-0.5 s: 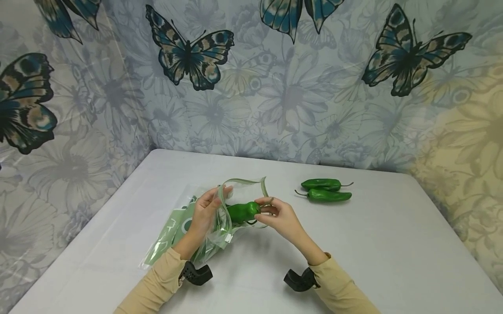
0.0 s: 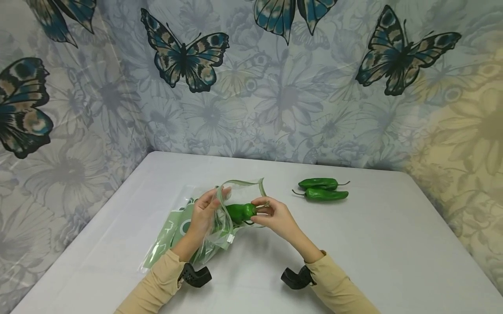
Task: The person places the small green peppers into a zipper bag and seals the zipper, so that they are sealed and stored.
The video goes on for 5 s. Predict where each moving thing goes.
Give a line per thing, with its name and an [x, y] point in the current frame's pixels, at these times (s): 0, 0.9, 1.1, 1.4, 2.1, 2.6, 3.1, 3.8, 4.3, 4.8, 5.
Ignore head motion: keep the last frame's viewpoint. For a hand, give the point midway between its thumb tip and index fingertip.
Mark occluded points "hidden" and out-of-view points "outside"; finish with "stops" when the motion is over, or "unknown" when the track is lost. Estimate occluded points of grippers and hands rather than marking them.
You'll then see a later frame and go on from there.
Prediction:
small green pepper: [237, 213] [233, 211] [232, 212] [230, 212] [219, 206] hidden hidden hidden hidden hidden hidden
right hand: [258, 212] [252, 208] [251, 207] [248, 210] [249, 211] [262, 210] [275, 205] [293, 194] [306, 184] [312, 187] [313, 188]

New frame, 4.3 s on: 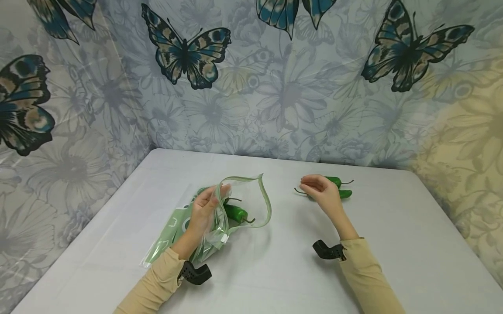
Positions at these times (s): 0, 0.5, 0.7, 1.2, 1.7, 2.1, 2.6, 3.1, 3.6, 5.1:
small green pepper: [332, 194] [332, 194] [332, 194] [327, 195] [327, 194] [326, 197] [320, 190] [315, 198] [303, 198] [289, 193]
right hand: [309, 184] [315, 186] [316, 187] [321, 194] [321, 194] [321, 192] [324, 187] [318, 184] [312, 183] [311, 186]

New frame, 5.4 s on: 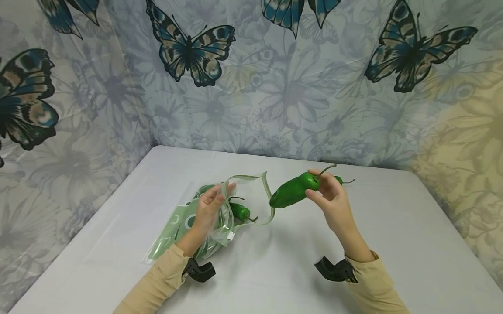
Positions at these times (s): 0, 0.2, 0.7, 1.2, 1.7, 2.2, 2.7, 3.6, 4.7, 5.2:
small green pepper: [294, 190] [285, 193] [270, 198] [262, 205] [252, 203] [248, 202] [246, 204] [243, 206] [239, 206] [238, 207]
right hand: [313, 183] [305, 189] [293, 194] [285, 198] [275, 196] [269, 196] [264, 197] [256, 203] stops

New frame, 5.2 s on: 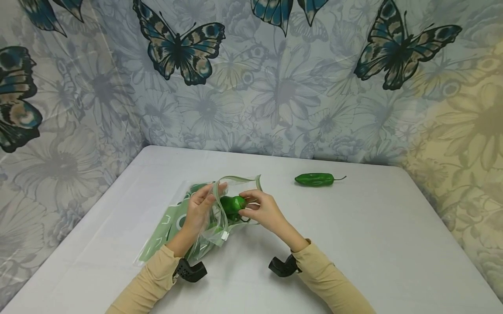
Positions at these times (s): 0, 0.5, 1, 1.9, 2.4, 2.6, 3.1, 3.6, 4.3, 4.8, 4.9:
right hand: [246, 204] [244, 206] [242, 209] [267, 188] [306, 169] [321, 168] [333, 166] [343, 174] [340, 174] stops

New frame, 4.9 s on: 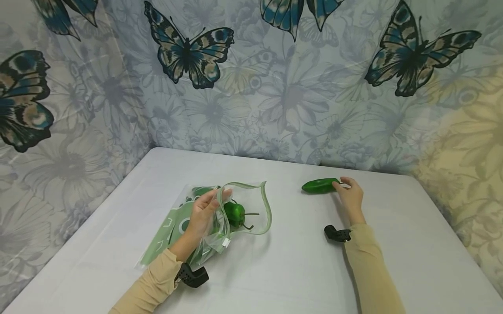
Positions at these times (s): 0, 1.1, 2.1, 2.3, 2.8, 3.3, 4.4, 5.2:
clear zipper bag with green print: [202, 224] [203, 223] [203, 223] [203, 224] [202, 224] [202, 225] [217, 224] hidden
small green pepper: [321, 185] [318, 185] [317, 184] [314, 185] [311, 179] [302, 182] [268, 203] [258, 211]
left hand: [227, 197] [228, 197] [228, 197] [229, 198] [229, 198] [228, 197] [237, 187] unknown
right hand: [346, 180] [340, 188] [339, 184] [339, 185] [340, 174] [330, 176] [292, 197] [276, 208]

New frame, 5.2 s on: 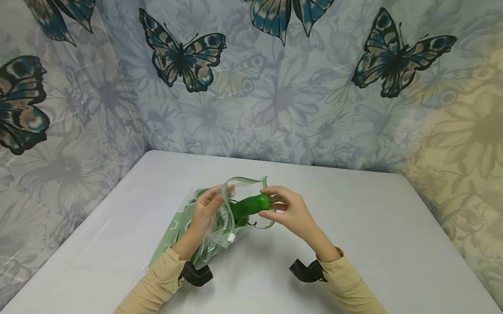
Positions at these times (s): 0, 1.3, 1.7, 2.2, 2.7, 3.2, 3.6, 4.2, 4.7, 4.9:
clear zipper bag with green print: hidden [208, 221] [207, 221] [208, 221] [207, 221] [207, 220] [205, 220] [206, 221] [214, 230] [216, 231]
small green pepper: [249, 206] [236, 207] [236, 211] [236, 213] [236, 214] [235, 215] [234, 218] [235, 217] [239, 229] [239, 229]
right hand: [267, 204] [248, 210] [248, 214] [248, 217] [246, 216] [243, 218] [238, 225] [242, 221] [265, 223] [273, 225]

